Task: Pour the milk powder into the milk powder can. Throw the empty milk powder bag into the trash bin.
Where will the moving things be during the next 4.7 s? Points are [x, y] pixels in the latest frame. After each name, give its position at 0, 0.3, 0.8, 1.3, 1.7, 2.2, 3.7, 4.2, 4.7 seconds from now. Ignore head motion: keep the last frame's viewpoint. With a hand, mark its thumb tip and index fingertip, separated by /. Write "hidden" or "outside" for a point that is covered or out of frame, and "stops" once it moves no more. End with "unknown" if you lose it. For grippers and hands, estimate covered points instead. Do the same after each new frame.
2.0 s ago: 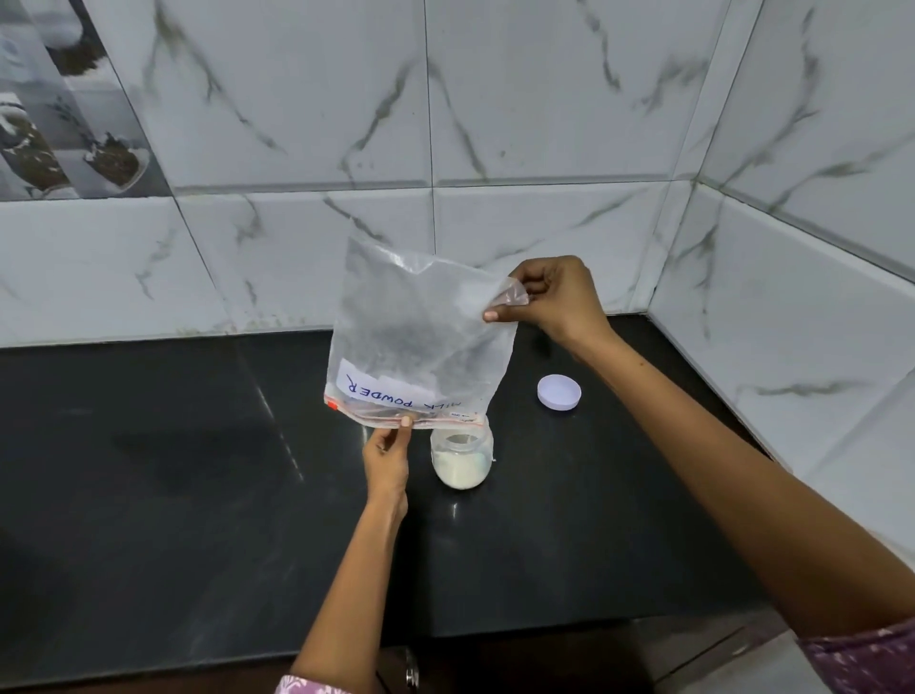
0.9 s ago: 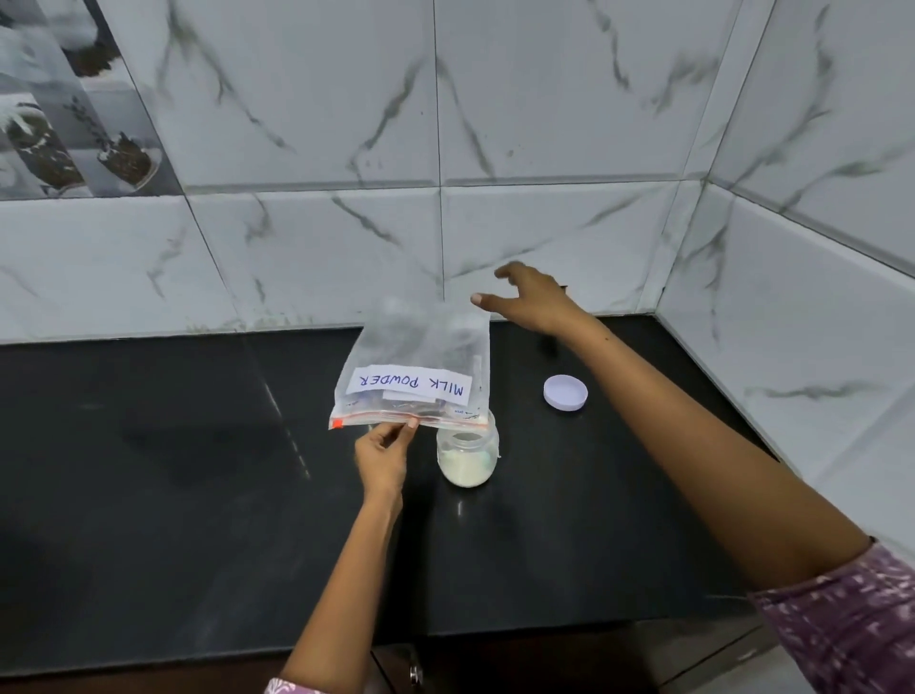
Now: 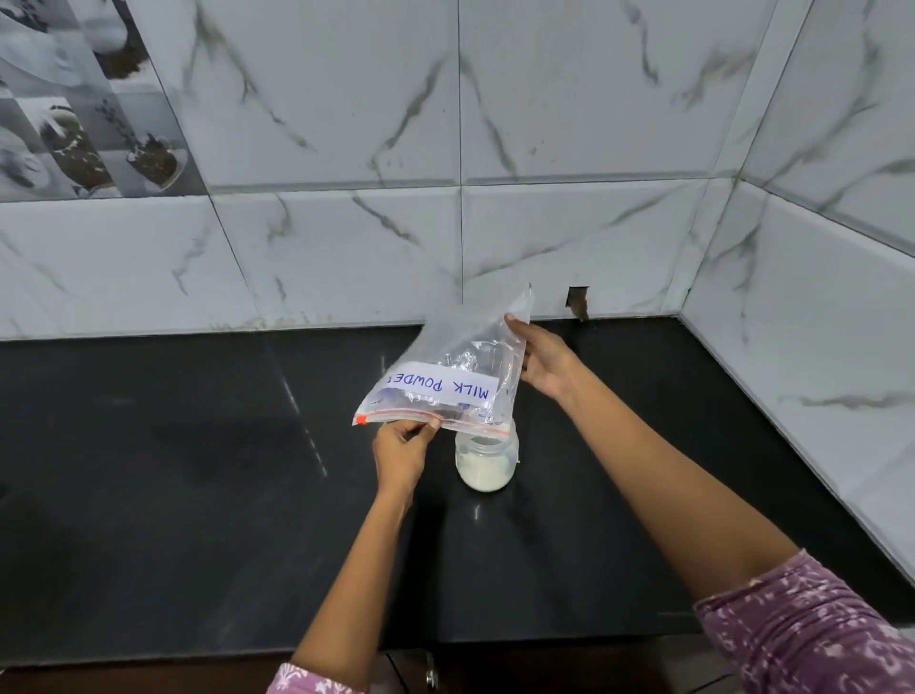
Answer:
clear zip bag labelled milk powder: [449, 366] [462, 347] [474, 344] [458, 345] [460, 341] [452, 326] [463, 310] [451, 346] [458, 381]
left hand: [439, 419]/[442, 418] [436, 416]/[436, 414] [440, 413]/[441, 411] [437, 419]/[436, 414] [440, 419]/[438, 409] [439, 418]/[436, 410] [414, 395]/[418, 394] [368, 374]/[357, 363] [407, 320]/[406, 304]
right hand: [499, 320]/[496, 325] [521, 279]/[534, 263] [523, 289]/[540, 284] [511, 327]/[540, 287] [524, 336]/[536, 295] [525, 332]/[569, 319] [564, 293]/[572, 290] [545, 401]/[550, 382] [500, 362]/[504, 338]

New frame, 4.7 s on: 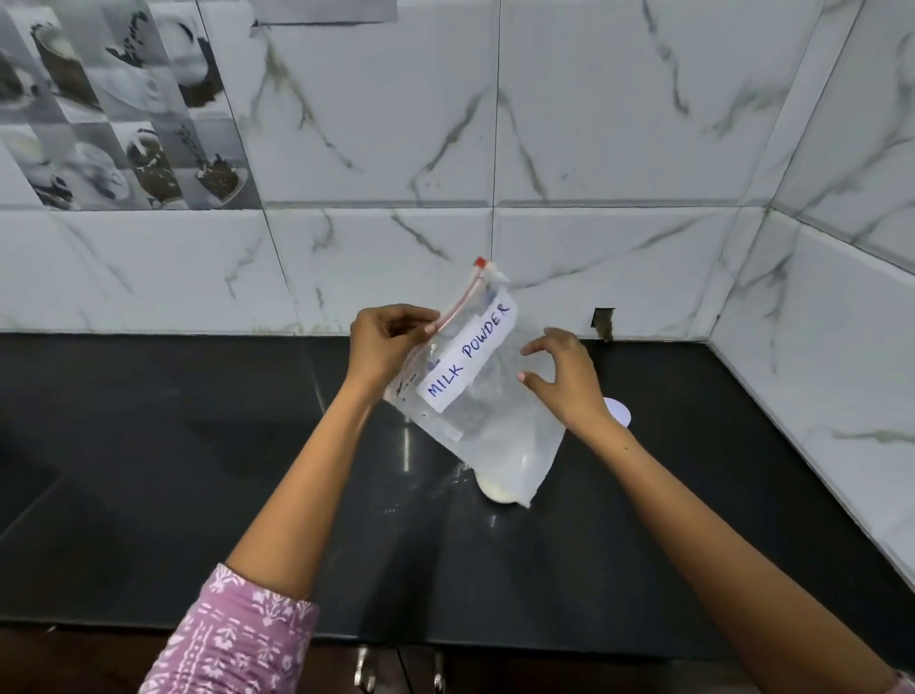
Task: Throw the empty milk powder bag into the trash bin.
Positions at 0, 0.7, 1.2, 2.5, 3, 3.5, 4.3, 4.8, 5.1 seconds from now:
clear zip bag labelled milk powder: [479, 389] [512, 449] [531, 475] outside outside outside outside outside outside
left hand: [434, 330]/[434, 315] [430, 402]/[389, 393] [462, 480]/[450, 467] outside outside outside outside outside outside
right hand: [520, 375]/[524, 353] [547, 386]/[553, 376] [562, 408]/[569, 401] outside outside outside outside outside outside

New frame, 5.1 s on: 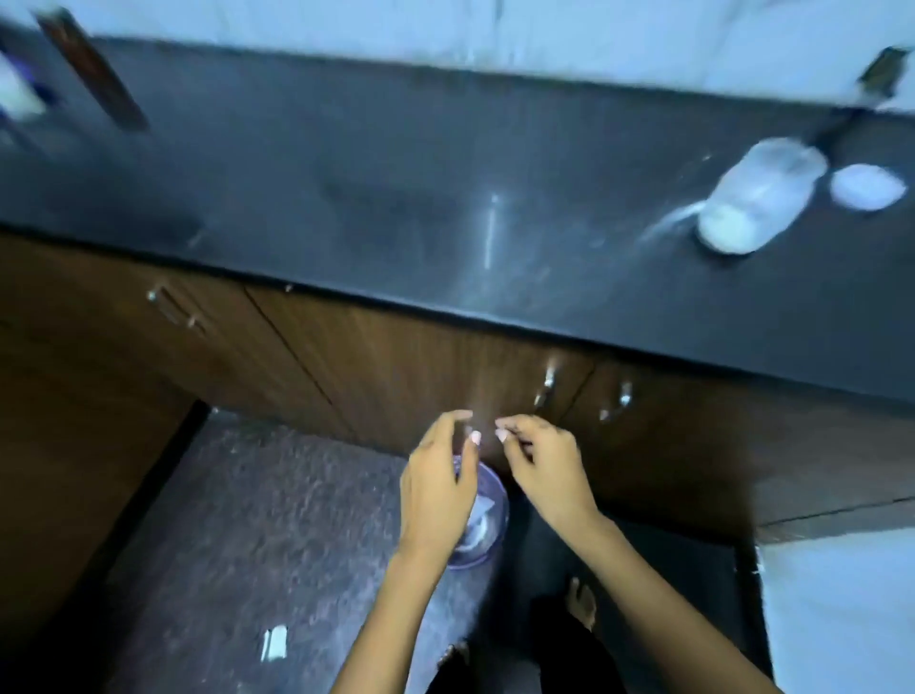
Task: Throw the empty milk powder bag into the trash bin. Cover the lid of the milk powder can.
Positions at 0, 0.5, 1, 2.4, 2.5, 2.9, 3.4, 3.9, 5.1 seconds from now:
clear milk powder jar: [758, 197] [758, 197] [758, 197] [769, 179] [771, 182] [766, 188] [761, 189] [760, 203] [739, 190]
round lavender lid: [866, 187] [866, 187] [866, 187] [801, 131] [797, 140] [787, 151] [778, 155] [778, 157] [757, 150]
left hand: [474, 432]/[474, 414] [722, 269]/[718, 261] [842, 195]/[802, 169] [838, 171]/[782, 128] [835, 172]/[783, 125] [827, 174]/[778, 128] [810, 184]/[781, 126] [835, 173]/[790, 130] [776, 177]/[757, 128]
right hand: [505, 432]/[496, 423] [810, 257]/[794, 252] outside/[914, 199] [871, 87]/[846, 77] [866, 101]/[851, 77] [815, 120]/[811, 99] [787, 159]/[773, 105] [784, 134]/[784, 125] [773, 137]/[780, 118]

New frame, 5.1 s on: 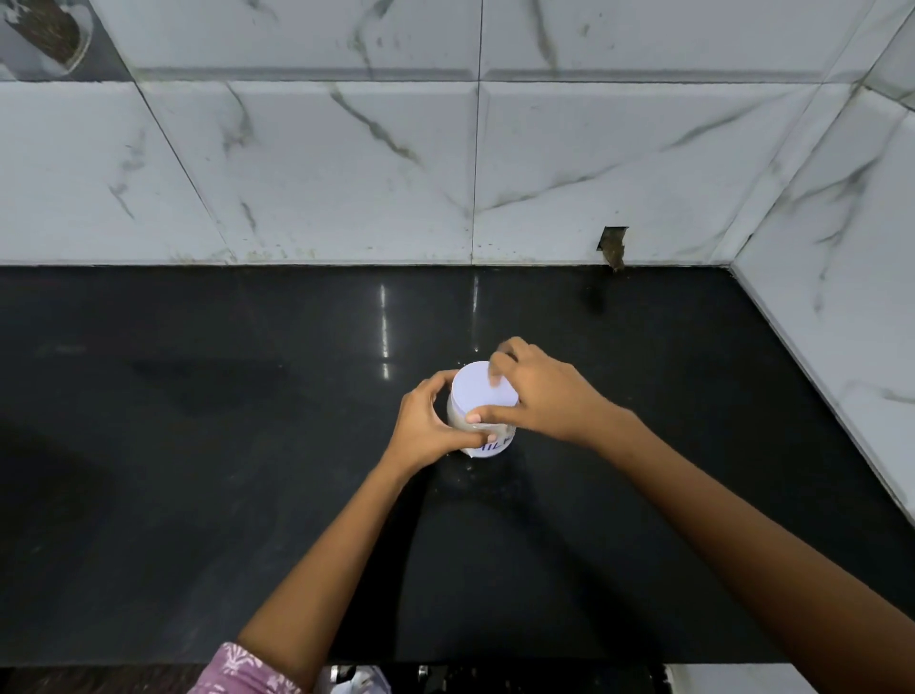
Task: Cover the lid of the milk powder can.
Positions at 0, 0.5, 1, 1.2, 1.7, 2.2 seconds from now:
clear milk powder jar: [483, 424] [472, 415] [470, 414] [472, 414] [471, 416] [465, 361]
round lavender lid: [483, 391] [471, 385] [472, 387] [471, 387] [473, 384] [466, 330]
left hand: [493, 438]/[474, 378] [471, 428]/[467, 372] [471, 429]/[469, 373] [472, 428]/[470, 371] [472, 432]/[463, 375] [464, 372]/[457, 325]
right hand: [472, 412]/[488, 371] [463, 418]/[467, 376] [481, 412]/[459, 362] [475, 417]/[461, 357] [464, 417]/[474, 358] [456, 358]/[475, 310]

